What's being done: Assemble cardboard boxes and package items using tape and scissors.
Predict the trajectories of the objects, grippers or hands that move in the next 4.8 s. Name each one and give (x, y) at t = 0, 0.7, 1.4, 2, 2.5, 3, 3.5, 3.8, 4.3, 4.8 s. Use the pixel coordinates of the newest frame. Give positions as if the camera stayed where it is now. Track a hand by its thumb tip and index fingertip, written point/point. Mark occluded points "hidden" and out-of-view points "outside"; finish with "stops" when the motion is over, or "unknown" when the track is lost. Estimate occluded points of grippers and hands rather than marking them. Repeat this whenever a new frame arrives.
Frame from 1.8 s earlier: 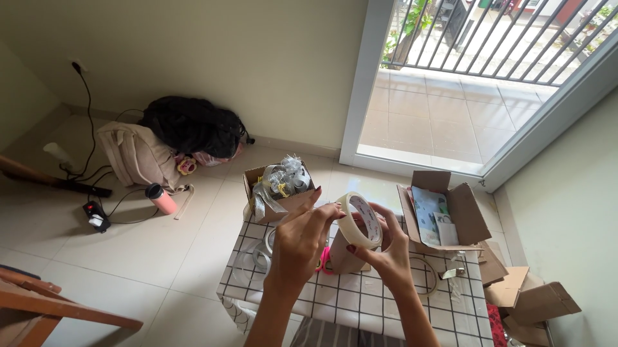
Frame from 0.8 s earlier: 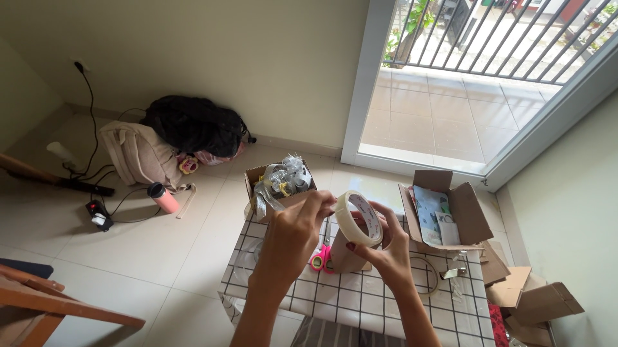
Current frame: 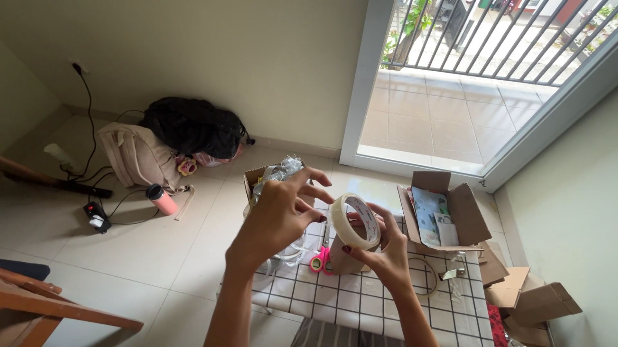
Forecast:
roll of clear tape: (354, 223) (354, 222) (361, 226) (358, 224) (356, 223) (358, 220) (360, 215) (355, 211) (362, 204) (408, 213)
left hand: (325, 218)/(330, 187) (324, 185)/(307, 162) (326, 228)/(333, 187) (338, 206)/(334, 202) (334, 216)/(334, 217) (342, 229)/(342, 233) (343, 213)/(335, 200) (363, 230)/(339, 188) (366, 230)/(320, 166) (402, 228)/(366, 175)
right hand: (345, 250)/(364, 204) (343, 250)/(363, 205) (351, 255)/(370, 208) (347, 253)/(368, 206) (348, 251)/(364, 208) (350, 245)/(363, 209) (351, 238)/(363, 207) (358, 240)/(363, 209) (373, 238)/(378, 203) (414, 240)/(406, 204)

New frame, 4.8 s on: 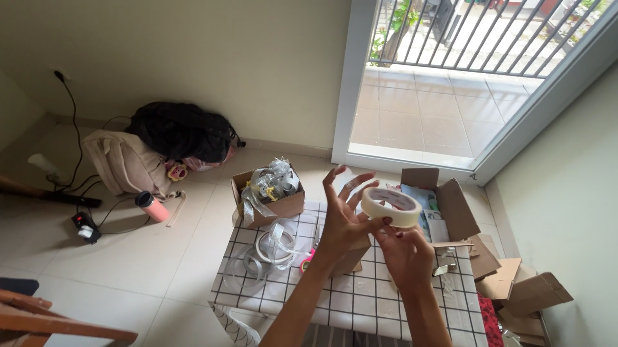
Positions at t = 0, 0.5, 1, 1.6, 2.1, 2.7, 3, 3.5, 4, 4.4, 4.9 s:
roll of clear tape: (391, 207) (390, 228) (402, 248) (401, 245) (392, 230) (388, 226) (388, 227) (388, 229) (391, 243) (391, 248) (391, 251)
pink-handled scissors: (312, 252) (312, 252) (312, 252) (312, 252) (320, 258) (324, 286) (345, 294) (399, 325) (458, 238) (437, 229) (429, 228)
left hand: (384, 223)/(348, 172) (398, 250)/(373, 178) (407, 279)/(407, 195) (404, 262)/(394, 179) (391, 241)/(377, 162) (391, 241)/(374, 162) (391, 241)/(375, 163) (390, 244)/(374, 164) (388, 259)/(389, 178) (385, 263)/(391, 184) (385, 266)/(395, 187)
right hand: (399, 234)/(390, 198) (406, 245)/(400, 203) (407, 221)/(409, 220) (441, 228)/(450, 221) (314, 283)/(297, 265) (336, 305)/(331, 285) (349, 302)/(356, 301) (408, 338)/(404, 332) (471, 261)/(455, 228) (457, 243)/(434, 224) (452, 235)/(426, 224)

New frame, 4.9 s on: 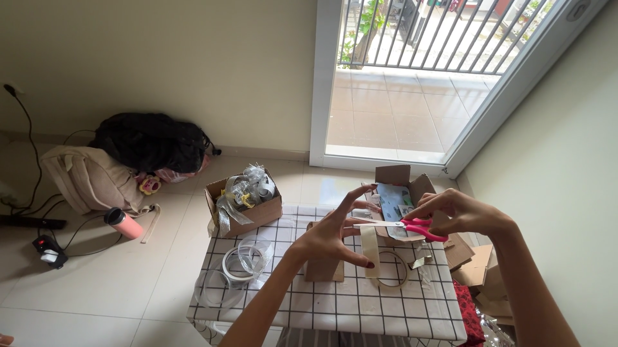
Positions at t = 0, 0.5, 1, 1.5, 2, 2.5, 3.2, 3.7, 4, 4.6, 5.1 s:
roll of clear tape: (371, 252) (370, 254) (369, 252) (365, 238) (364, 239) (363, 236) (362, 242) (361, 241) (367, 249) (362, 243) (363, 243)
pink-handled scissors: (406, 226) (404, 228) (409, 225) (408, 223) (406, 229) (392, 267) (379, 272) stops
short cut piece of clear tape: hidden hidden hidden (369, 184) (369, 186) (366, 184) (374, 192) (416, 215) (401, 201) (415, 210) (441, 223)
left hand: (367, 266)/(371, 188) (371, 273)/(373, 189) (369, 269)/(374, 185) (366, 256)/(366, 174) (365, 257)/(368, 177) (365, 248)/(365, 175) (365, 261)/(368, 182) (362, 259)/(367, 184) (371, 269)/(380, 195) (366, 262)/(370, 186) (364, 261)/(369, 186)
right hand: (428, 231)/(404, 223) (430, 239)/(408, 226) (432, 235)/(412, 223) (417, 246)/(407, 220) (414, 254)/(404, 224) (394, 290)/(390, 268) (384, 207)/(389, 189) (424, 219)/(422, 212) (399, 211)/(406, 199) (424, 213)/(420, 212) (444, 225)/(445, 218)

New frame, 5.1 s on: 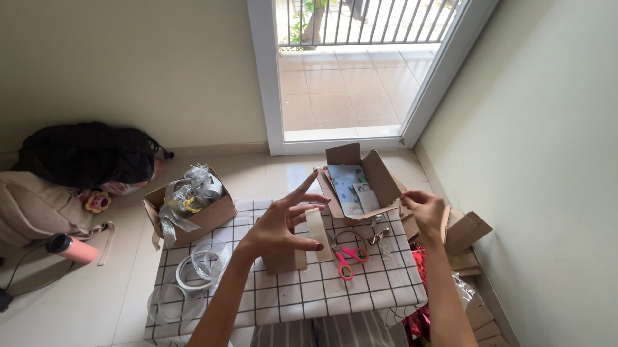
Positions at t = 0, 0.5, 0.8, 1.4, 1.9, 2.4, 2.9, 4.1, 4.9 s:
roll of clear tape: (319, 234) (318, 233) (316, 233) (317, 233) (317, 233) (317, 233) (316, 235) (320, 232) (332, 223)
left hand: (321, 253)/(317, 174) (321, 251)/(318, 177) (320, 252)/(319, 178) (321, 252)/(320, 179) (320, 253)/(321, 181) (320, 252)/(321, 182) (320, 253)/(321, 183) (327, 253)/(320, 187) (335, 243)/(328, 211)
right hand: (401, 199)/(401, 193) (394, 201)/(388, 193) (395, 200)/(391, 195) (399, 203)/(399, 197) (396, 208)/(395, 202) (402, 205)/(400, 200) (405, 202)/(402, 199) (324, 260)/(329, 200) (322, 254)/(340, 197)

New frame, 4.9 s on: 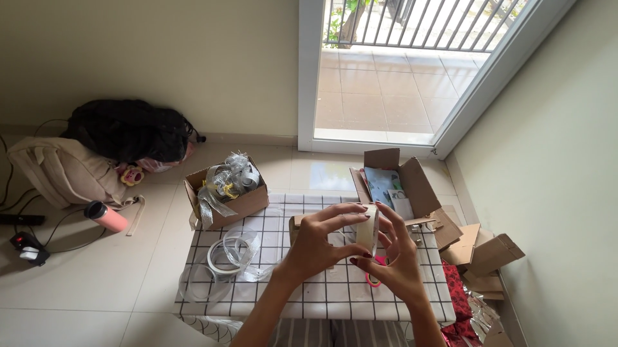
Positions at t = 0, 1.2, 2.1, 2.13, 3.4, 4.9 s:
roll of clear tape: (367, 230) (342, 240) (329, 232) stops
left hand: (368, 251)/(366, 218) (333, 256)/(319, 214) (333, 240)/(324, 212) (333, 240)/(324, 212) (327, 240)/(322, 211) (314, 217)/(316, 213)
right hand: (353, 261)/(377, 204) (337, 277)/(344, 208) (324, 261)/(339, 199) (324, 261)/(338, 198) (319, 261)/(335, 199) (314, 264)/(330, 202)

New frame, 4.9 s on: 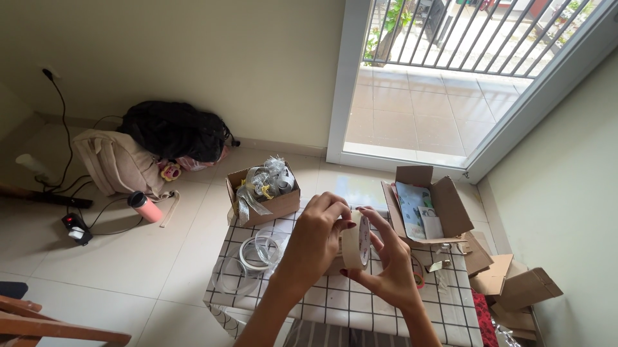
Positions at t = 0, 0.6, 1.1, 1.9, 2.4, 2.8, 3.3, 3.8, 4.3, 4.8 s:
left hand: (346, 224)/(348, 220) (353, 231)/(347, 218) (353, 234)/(351, 221) (355, 235)/(354, 225) (358, 237)/(355, 220) (359, 237)/(353, 212) (348, 220)/(348, 220) (348, 222)/(346, 218) (339, 222)/(346, 216) (338, 225)/(347, 216)

